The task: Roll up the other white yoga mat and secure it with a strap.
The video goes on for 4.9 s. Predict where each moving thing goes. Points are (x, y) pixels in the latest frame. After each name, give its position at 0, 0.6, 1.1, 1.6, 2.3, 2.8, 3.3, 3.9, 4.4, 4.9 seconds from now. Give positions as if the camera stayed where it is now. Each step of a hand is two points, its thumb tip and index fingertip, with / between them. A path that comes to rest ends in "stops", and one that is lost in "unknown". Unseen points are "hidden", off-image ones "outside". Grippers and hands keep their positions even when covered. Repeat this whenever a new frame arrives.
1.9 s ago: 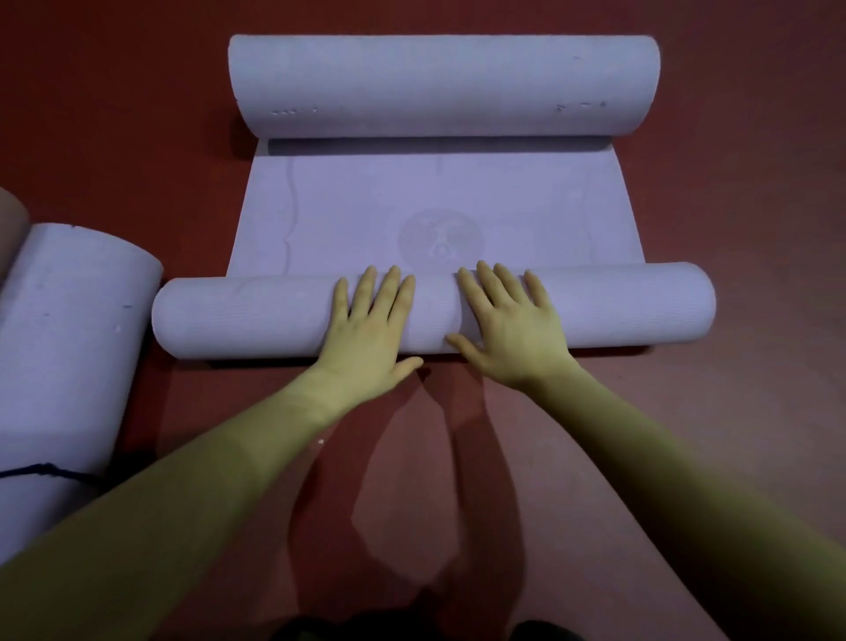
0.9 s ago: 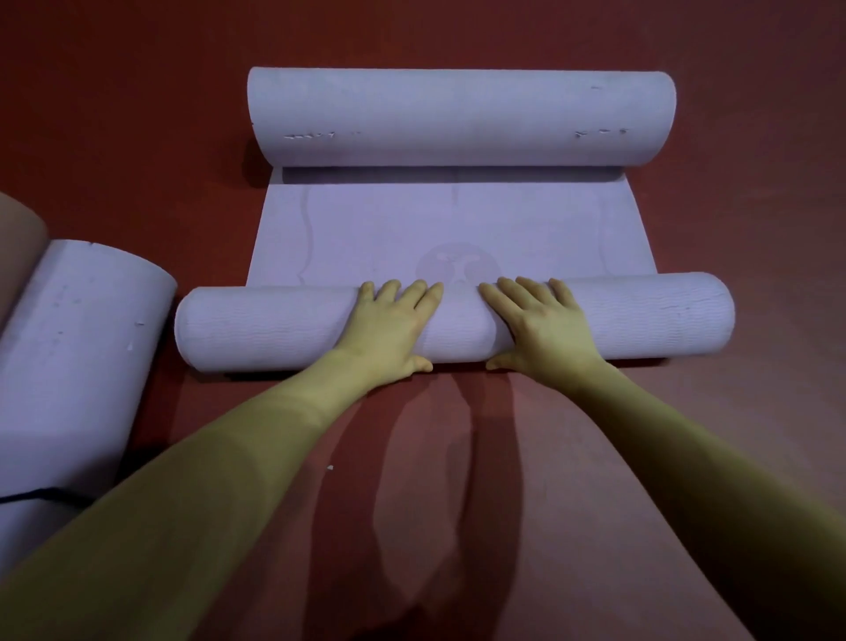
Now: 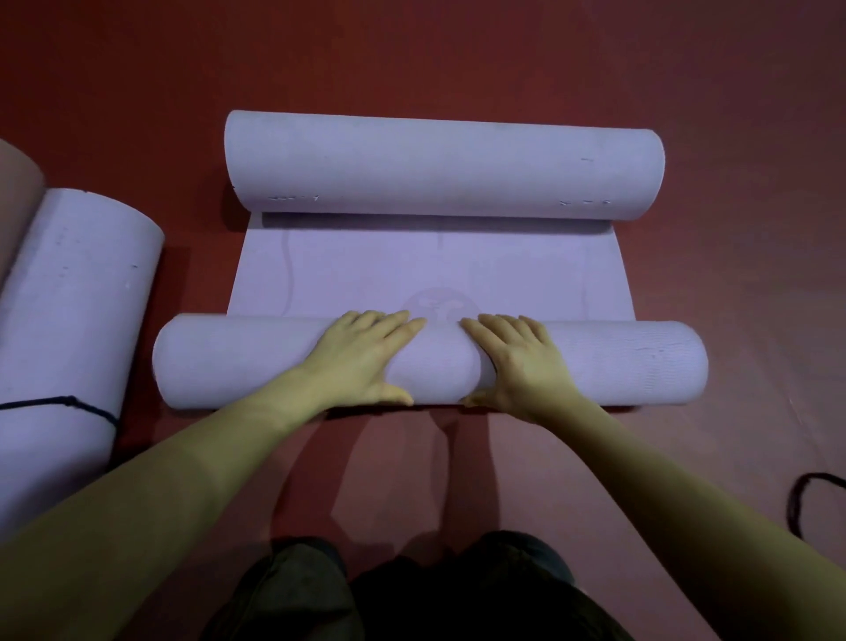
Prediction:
pale lavender-white yoga mat: (434, 301) (439, 292) (442, 281) (446, 260) (451, 223) (448, 225) (449, 321) (455, 323) (455, 291) (458, 265)
left hand: (416, 395)/(410, 321) (417, 370)/(429, 296) (415, 335)/(421, 279) (417, 299)/(398, 271) (414, 293)/(415, 197) (414, 287)/(425, 203) (403, 405)/(413, 313) (435, 300)/(427, 253) (437, 257)/(426, 211) (445, 254)/(425, 230)
right hand: (465, 409)/(469, 321) (466, 380)/(466, 309) (466, 343)/(470, 285) (462, 279)/(469, 261) (452, 301)/(468, 219) (474, 309)/(475, 229) (478, 415)/(484, 328) (467, 404)/(473, 311) (480, 307)/(492, 284) (489, 256)/(498, 222)

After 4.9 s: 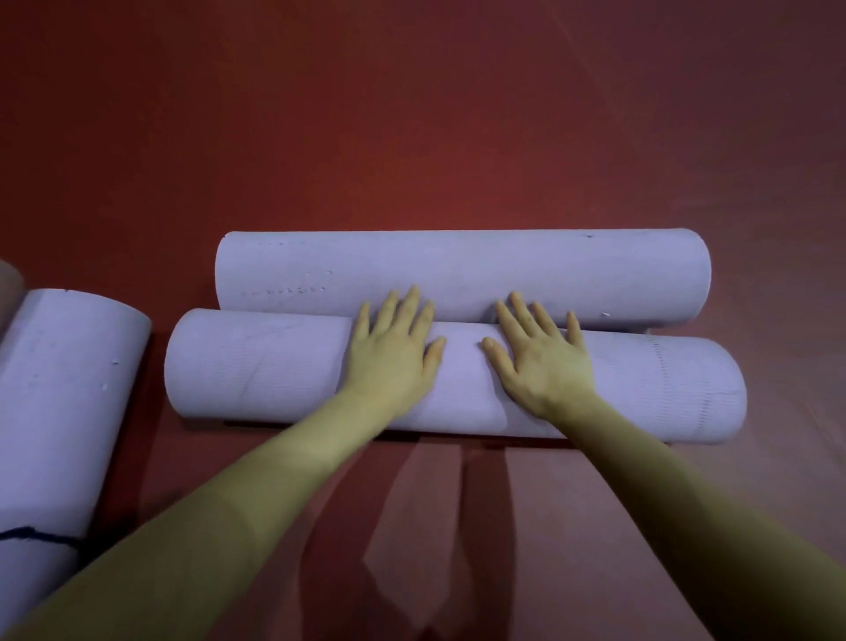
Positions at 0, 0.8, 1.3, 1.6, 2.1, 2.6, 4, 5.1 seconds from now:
pale lavender-white yoga mat: (457, 349) (454, 356) (458, 357) (459, 391) (457, 449) (453, 416) (458, 323) (457, 319)
left hand: (442, 341)/(421, 309) (443, 436)/(437, 328) (433, 429)/(438, 331) (418, 492)/(418, 389) (446, 495)/(430, 396) (464, 371)/(441, 316) (451, 315)/(434, 265) (419, 381)/(434, 287)
right hand: (490, 343)/(500, 297) (505, 471)/(496, 354) (511, 458)/(499, 355) (519, 506)/(501, 395) (512, 582)/(499, 446) (480, 477)/(492, 389) (479, 304)/(496, 277) (497, 413)/(483, 308)

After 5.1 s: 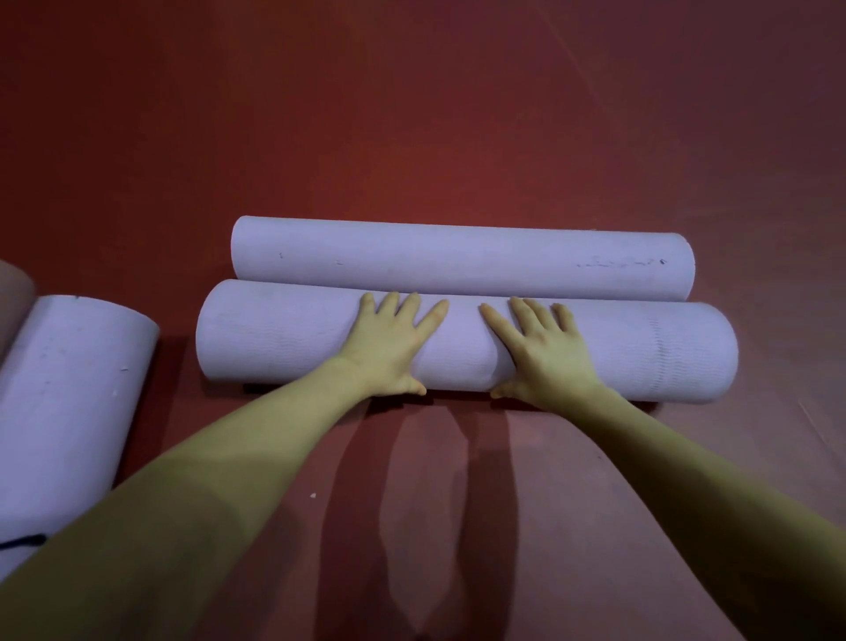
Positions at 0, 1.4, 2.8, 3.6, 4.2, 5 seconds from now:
pale lavender-white yoga mat: (465, 325) (461, 414) (469, 329) (469, 311) (470, 359) (444, 435)
left hand: (428, 387)/(443, 294) (460, 351)/(449, 311) (480, 314)/(461, 265) (451, 367)/(473, 258) (459, 408)/(476, 308) (443, 481)/(446, 369)
right hand: (504, 419)/(491, 315) (511, 448)/(522, 395) (515, 279)/(531, 251) (519, 392)/(527, 283) (533, 440)/(538, 337) (507, 478)/(509, 381)

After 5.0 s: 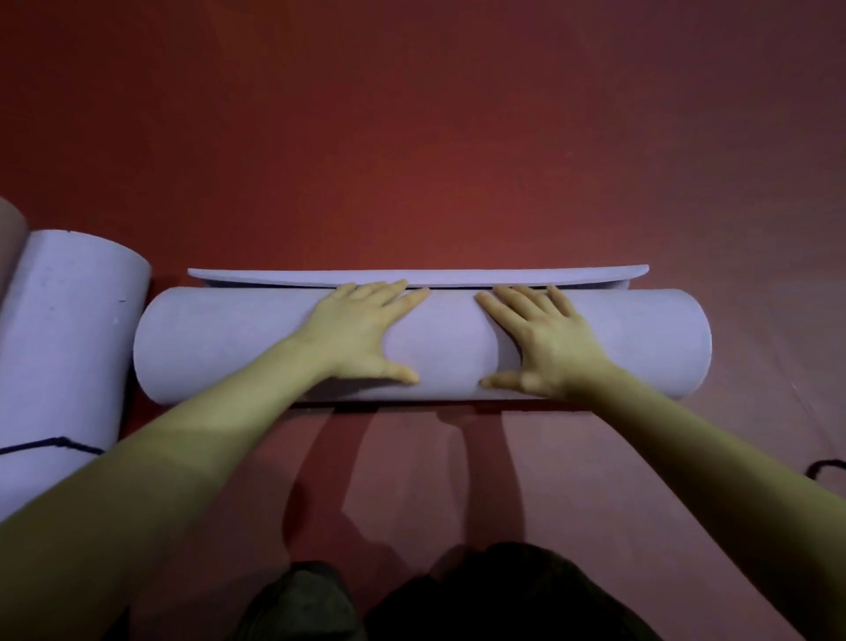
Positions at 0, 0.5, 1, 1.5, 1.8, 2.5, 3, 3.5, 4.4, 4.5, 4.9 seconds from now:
pale lavender-white yoga mat: (423, 342) (423, 281) (422, 264) (417, 323) (419, 367) (421, 337) (523, 362) (521, 353) (527, 345) (525, 344) (536, 326)
black elastic loop strap: (827, 469) (827, 469) (827, 469) (827, 469) (827, 469) (827, 469) (827, 469) (827, 469) (827, 469) (827, 469) (779, 460)
left hand: (423, 377)/(424, 285) (418, 333)/(425, 228) (420, 312)/(432, 211) (423, 370)/(437, 266) (421, 417)/(440, 304) (463, 390)/(469, 271) (562, 419)/(570, 310) (653, 411)/(691, 311) (684, 419)/(763, 326) (681, 415)/(763, 324) (695, 384)/(775, 287)
right hand: (481, 376)/(482, 294) (479, 353)/(480, 254) (485, 323)/(480, 222) (499, 398)/(496, 293) (497, 437)/(499, 328) (522, 405)/(528, 296) (618, 438)/(634, 331) (765, 409)/(800, 388) (705, 491)/(704, 453) (695, 482)/(704, 450) (742, 435)/(730, 415)

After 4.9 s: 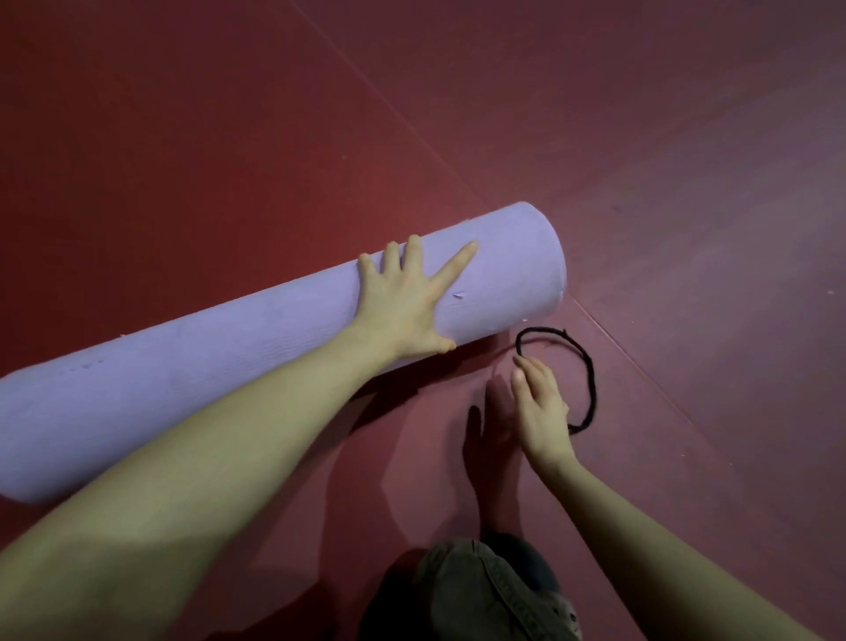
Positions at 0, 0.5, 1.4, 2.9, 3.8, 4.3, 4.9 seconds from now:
pale lavender-white yoga mat: (278, 349) (69, 214) hidden hidden hidden hidden hidden
black elastic loop strap: (556, 378) (293, 226) hidden hidden hidden hidden hidden
left hand: (456, 343)/(470, 237) (224, 221)/outside unknown
right hand: (519, 370)/(514, 354) (463, 117)/(342, 119) unknown

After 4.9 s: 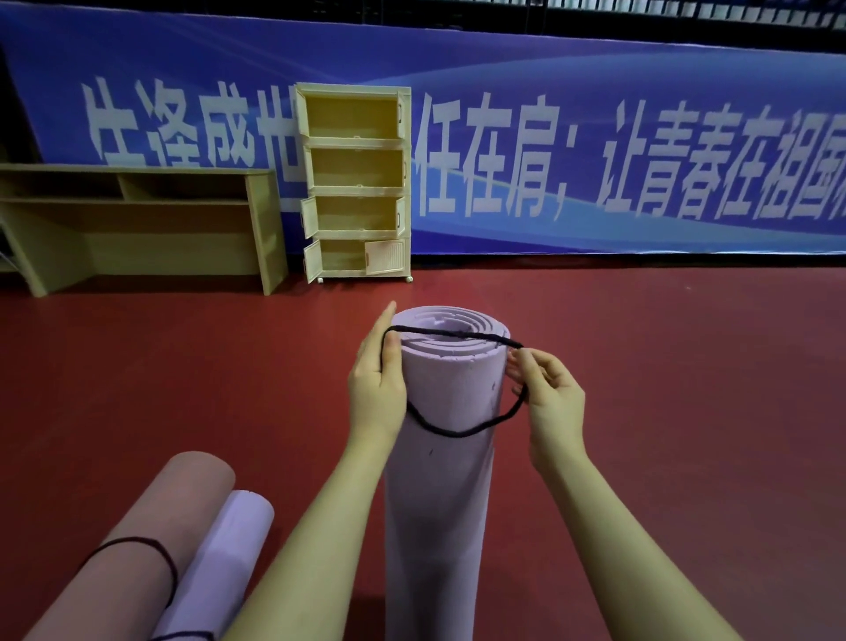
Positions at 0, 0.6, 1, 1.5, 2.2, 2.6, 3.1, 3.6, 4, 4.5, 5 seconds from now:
pale lavender-white yoga mat: (440, 469) (429, 450) (431, 451) (438, 469) (438, 469) (438, 469) (446, 492) (458, 478) (476, 467) (446, 510) (410, 597)
black elastic loop strap: (456, 379) (424, 370) (429, 381) (433, 383) (441, 471) (433, 520) (441, 525) (455, 489) (473, 476) (462, 499) (465, 600)
left hand: (392, 332)/(396, 302) (344, 324)/(356, 324) (337, 318)/(351, 320) (351, 344)/(367, 345) (359, 433)/(371, 441) (367, 477)/(377, 485) (388, 468)/(391, 476) (386, 440)/(423, 445) (491, 501)/(430, 427) (473, 541)/(440, 452) (453, 630)/(458, 550)
right hand: (518, 353)/(512, 354) (502, 327)/(503, 335) (508, 320)/(506, 326) (515, 349)/(514, 351) (518, 446)/(519, 447) (501, 508)/(502, 507) (491, 500)/(487, 501) (554, 474)/(499, 477) (565, 468)/(510, 468) (490, 510)/(506, 454) (477, 612)/(483, 550)

